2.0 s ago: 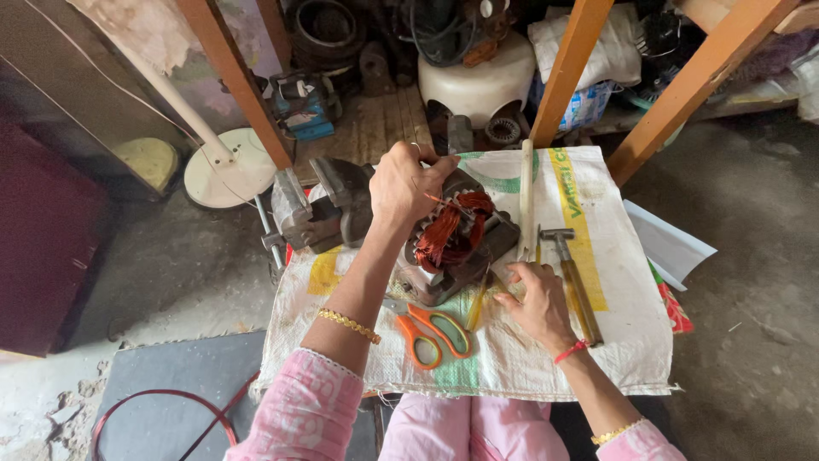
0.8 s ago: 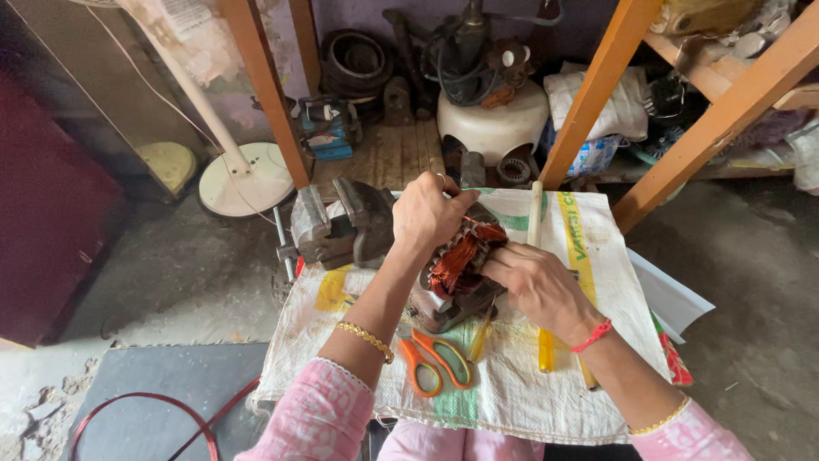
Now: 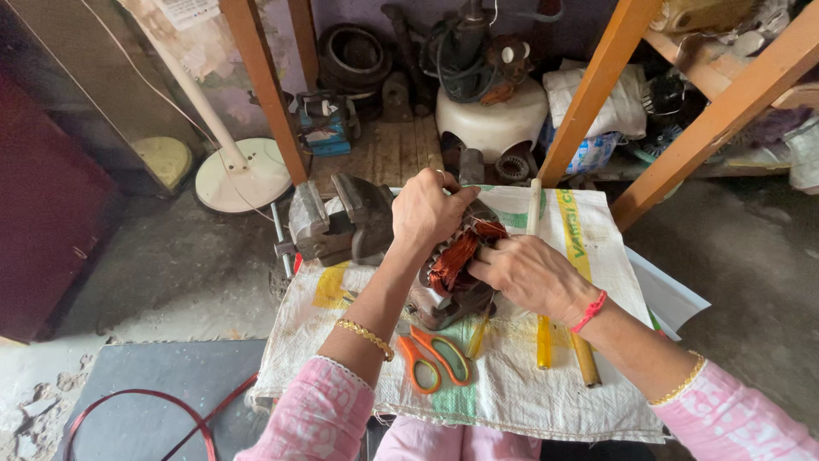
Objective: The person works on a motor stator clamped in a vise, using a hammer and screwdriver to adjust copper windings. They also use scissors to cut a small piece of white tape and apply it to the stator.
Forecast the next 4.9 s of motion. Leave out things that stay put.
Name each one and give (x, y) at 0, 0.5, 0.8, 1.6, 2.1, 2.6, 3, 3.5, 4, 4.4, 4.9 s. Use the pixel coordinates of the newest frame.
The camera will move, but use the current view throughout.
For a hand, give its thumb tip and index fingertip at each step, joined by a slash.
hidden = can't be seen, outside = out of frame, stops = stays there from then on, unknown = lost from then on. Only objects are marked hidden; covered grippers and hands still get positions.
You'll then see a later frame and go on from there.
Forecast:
right hand: (490, 276)/(483, 275) (498, 272)/(477, 269) (490, 270)/(467, 266) (489, 265)/(460, 261) (494, 281)/(481, 272) (492, 284)/(485, 281) (516, 264)/(514, 263) (493, 271)/(486, 265) (485, 274)/(475, 271) (476, 272)/(465, 271) (493, 285)/(466, 260)

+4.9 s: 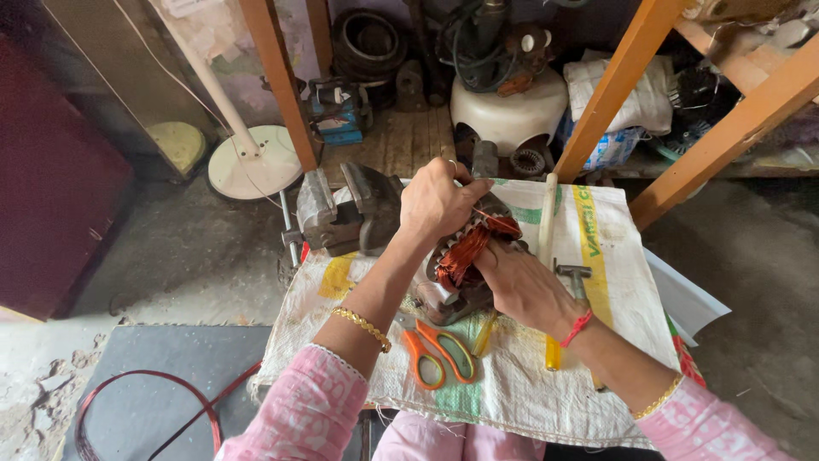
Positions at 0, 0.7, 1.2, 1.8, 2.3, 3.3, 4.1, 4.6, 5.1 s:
motor stator with copper windings: (470, 242) (467, 243) (467, 246) (457, 237) stops
thin flat wooden stick: hidden hidden (519, 290) (489, 254) (486, 257) (480, 262) (490, 262) stops
left hand: (490, 183)/(470, 186) (486, 181)/(466, 185) (484, 182)/(466, 185) (439, 197)/(448, 191) (438, 223)/(444, 225) (435, 226)/(449, 215) (442, 214)/(455, 214) (442, 216)/(453, 215) (436, 224)/(444, 225)
right hand: (500, 281)/(473, 255) (492, 278)/(488, 270) (521, 284)/(526, 284) (506, 262)/(498, 243) (491, 259)/(494, 259) (488, 273)/(484, 265) (496, 270)/(491, 266) (490, 274)/(487, 270) (497, 269)/(494, 263)

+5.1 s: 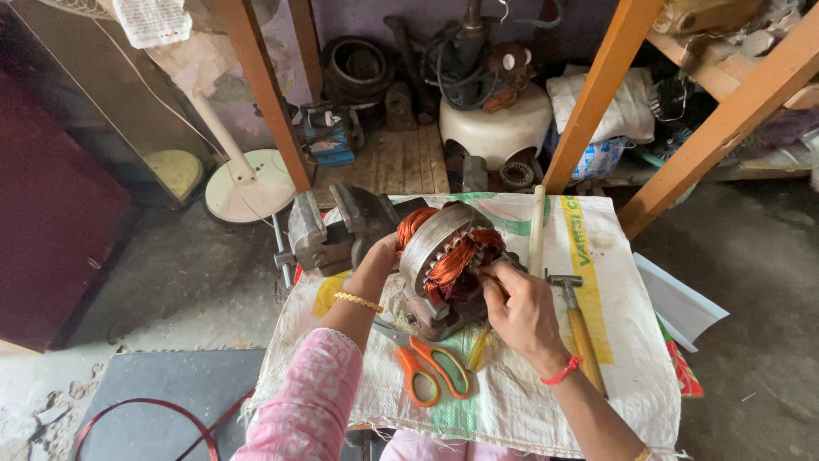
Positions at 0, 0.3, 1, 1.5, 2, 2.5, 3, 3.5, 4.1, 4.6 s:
thin flat wooden stick: (477, 271) hidden hidden hidden (488, 291) (479, 267) hidden hidden hidden hidden
left hand: (430, 238)/(438, 239) (426, 240)/(432, 242) (429, 238)/(436, 239) (430, 235)/(437, 237) (430, 235)/(435, 239) (425, 235)/(438, 231) (429, 241)/(434, 236) (426, 234)/(436, 230) (422, 256)/(427, 244) (428, 238)/(440, 234)
right hand: (487, 281)/(484, 276) (475, 278)/(470, 265) (478, 292)/(485, 294) (478, 294)/(472, 278) (485, 292)/(480, 284) (478, 272)/(477, 264) (481, 287)/(484, 293) (484, 287)/(480, 277) (480, 281)/(483, 273) (485, 294)/(490, 297)

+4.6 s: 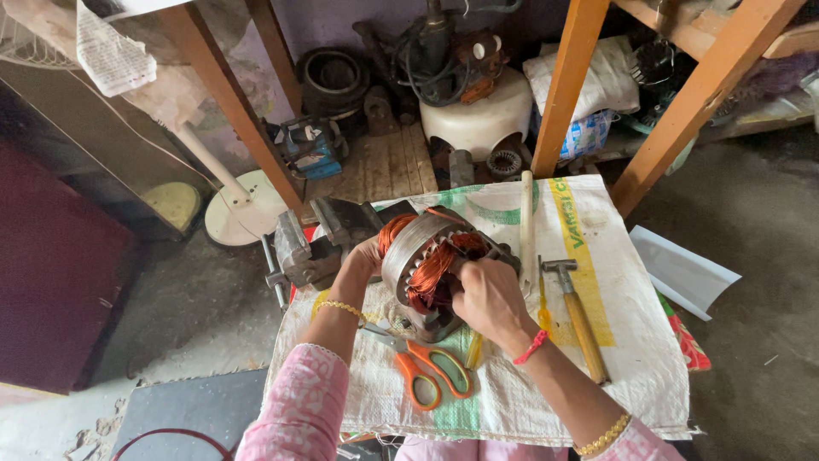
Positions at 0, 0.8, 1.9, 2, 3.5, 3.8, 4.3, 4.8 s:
thin flat wooden stick: hidden hidden hidden hidden (490, 270) (501, 300) hidden hidden
left hand: (412, 237)/(425, 231) (412, 240)/(424, 227) (414, 236)/(425, 224) (417, 229)/(430, 226) (401, 263)/(419, 212) (403, 264)/(420, 211) (419, 261)/(433, 223) (398, 236)/(407, 225)
right hand: (467, 288)/(473, 290) (471, 287)/(459, 278) (465, 272)/(472, 257) (465, 271)/(469, 268) (503, 281)/(495, 271) (506, 302)/(511, 296) (455, 306)/(448, 274) (451, 299)/(446, 271)

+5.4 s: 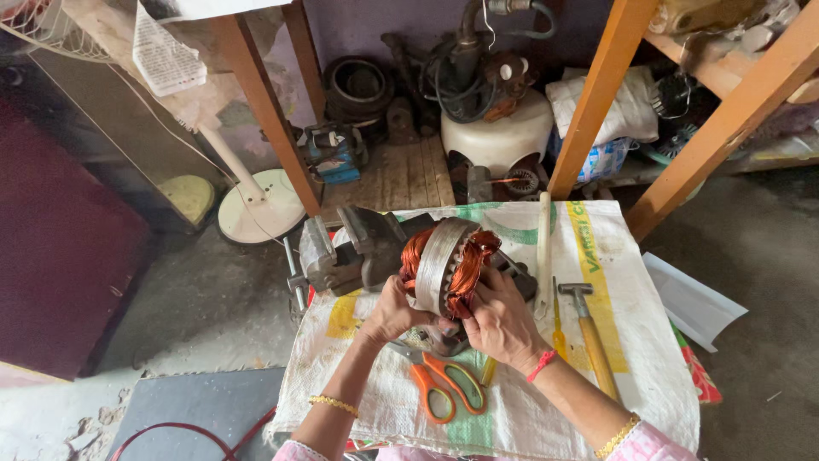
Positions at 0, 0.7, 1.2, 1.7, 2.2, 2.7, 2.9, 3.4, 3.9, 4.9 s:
left hand: (449, 326)/(443, 280) (455, 323)/(447, 276) (429, 280)/(442, 264) (418, 257)/(428, 236) (426, 261)/(431, 263) (432, 249)/(441, 254) (433, 249)/(443, 255) (430, 247)/(441, 253) (430, 245)/(441, 249) (431, 252)/(441, 259)
right hand: (459, 309)/(456, 294) (447, 314)/(461, 281) (477, 305)/(475, 294) (470, 314)/(474, 292) (472, 324)/(472, 286) (463, 322)/(468, 296) (463, 316)/(469, 301) (457, 310)/(467, 298) (464, 318)/(471, 297) (456, 310)/(468, 299)

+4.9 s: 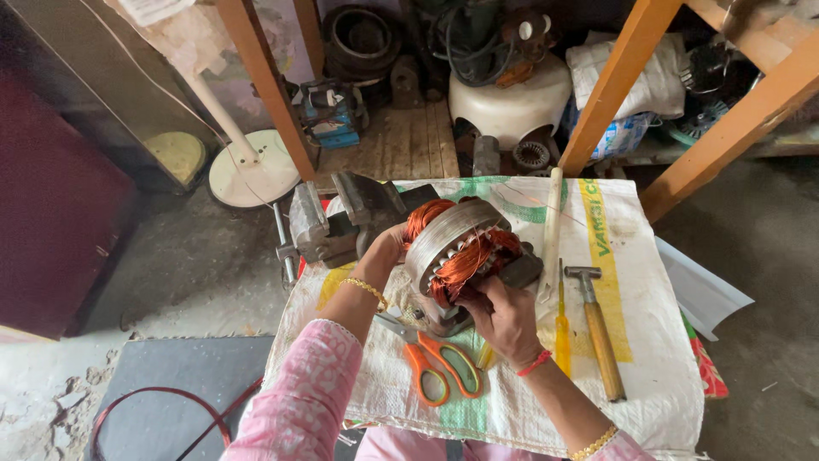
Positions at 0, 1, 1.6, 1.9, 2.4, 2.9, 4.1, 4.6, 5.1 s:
small piece of white tape: hidden hidden hidden hidden hidden (535, 330) (513, 311) (497, 337) (477, 347)
orange-handled scissors: (431, 359) (431, 359) (431, 359) (431, 359) (431, 359) (431, 359) (431, 359) (431, 359) (383, 331)
left hand: (433, 230)/(442, 237) (433, 227)/(443, 234) (433, 229)/(444, 235) (423, 227)/(434, 232) (422, 225)/(433, 228) (392, 224)/(390, 210) (506, 311)/(506, 311) (498, 332)/(492, 333) (477, 343)/(476, 341)
right hand: (458, 296)/(472, 286) (464, 300)/(474, 279) (461, 300)/(479, 292) (481, 314)/(480, 293) (549, 330)/(540, 317) (547, 333)/(548, 330) (519, 308)/(523, 311) (497, 354)/(488, 341) (433, 389)/(429, 357)

